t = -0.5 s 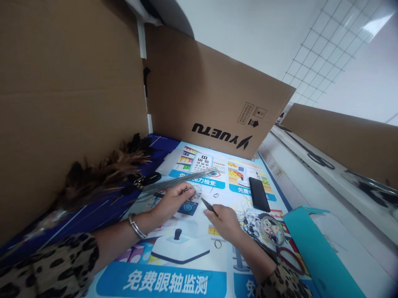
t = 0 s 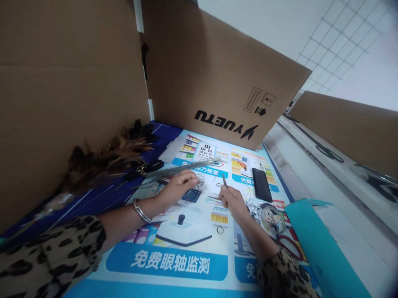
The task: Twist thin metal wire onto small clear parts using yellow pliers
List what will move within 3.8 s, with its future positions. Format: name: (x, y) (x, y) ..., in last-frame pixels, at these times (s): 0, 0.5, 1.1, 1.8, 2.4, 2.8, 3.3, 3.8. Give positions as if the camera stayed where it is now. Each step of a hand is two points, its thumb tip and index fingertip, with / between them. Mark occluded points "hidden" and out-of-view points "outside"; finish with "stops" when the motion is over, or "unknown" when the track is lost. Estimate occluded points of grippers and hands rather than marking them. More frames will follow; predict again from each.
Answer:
yellow-handled pliers: (225, 185) (226, 186) (214, 202) (212, 211) stops
thin wire with small clear part: (200, 181) (197, 180) (198, 187) (211, 178) (226, 190) (232, 182) (236, 170) (227, 162)
left hand: (197, 180)/(198, 185) (195, 177)/(195, 180) (194, 190)/(196, 189) (210, 181)/(209, 174) (226, 190)/(226, 184) (227, 181)/(232, 179) (228, 176)/(237, 173) (223, 160)/(227, 164)
right hand: (223, 187)/(220, 198) (224, 187)/(220, 197) (210, 208)/(216, 207) (216, 204)/(218, 202) (230, 201)/(224, 200) (236, 194)/(233, 194) (240, 171)/(237, 174) (233, 164)/(228, 163)

